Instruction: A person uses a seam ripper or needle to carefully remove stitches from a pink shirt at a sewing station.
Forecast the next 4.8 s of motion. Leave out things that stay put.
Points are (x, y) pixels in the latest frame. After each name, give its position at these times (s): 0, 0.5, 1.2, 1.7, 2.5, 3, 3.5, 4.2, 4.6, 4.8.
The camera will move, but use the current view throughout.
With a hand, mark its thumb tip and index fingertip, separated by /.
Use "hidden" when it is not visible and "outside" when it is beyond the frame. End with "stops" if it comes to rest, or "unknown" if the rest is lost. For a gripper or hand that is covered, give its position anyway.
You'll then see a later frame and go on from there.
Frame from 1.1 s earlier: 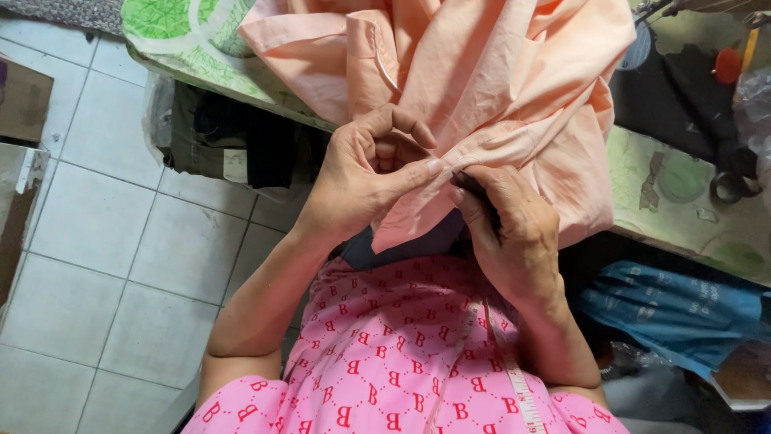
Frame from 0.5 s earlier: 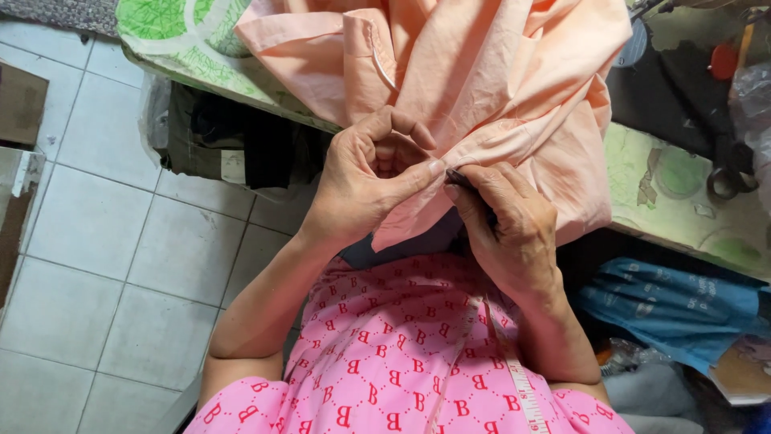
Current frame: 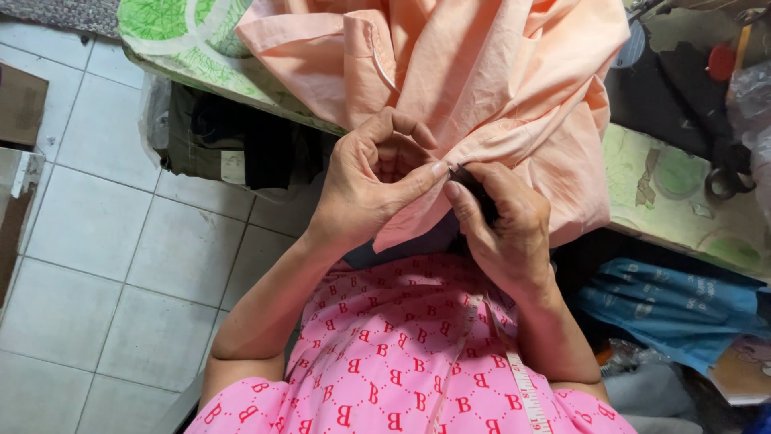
small black thread snips: (475, 192) (480, 201) (472, 205) (476, 208) (477, 207) (478, 211) (490, 207) (476, 214) stops
left hand: (446, 168)/(431, 150) (436, 173)/(439, 169) (441, 177)/(443, 172) (442, 178)/(444, 172) (444, 178)/(446, 172) (444, 180)/(443, 173) (460, 181)/(445, 178) (446, 179)/(435, 166) stops
right hand: (452, 185)/(455, 177) (459, 195)/(462, 184) (452, 195)/(455, 184) (458, 197)/(459, 184) (461, 195)/(460, 187) (458, 197)/(456, 190) (464, 191)/(478, 193) (460, 204)/(459, 192) stops

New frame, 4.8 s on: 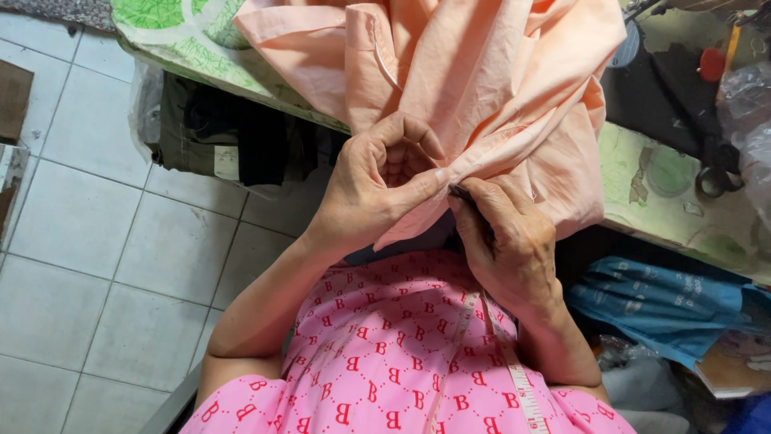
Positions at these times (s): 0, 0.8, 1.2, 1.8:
small black thread snips: (473, 209) (501, 211) (485, 207) (492, 195)
left hand: (449, 176)/(439, 161) (452, 176)/(438, 162) (460, 179)/(445, 165) (448, 188)/(458, 185)
right hand: (457, 199)/(458, 189) (457, 194)/(480, 193) (461, 191)/(478, 185) (477, 186)/(478, 177)

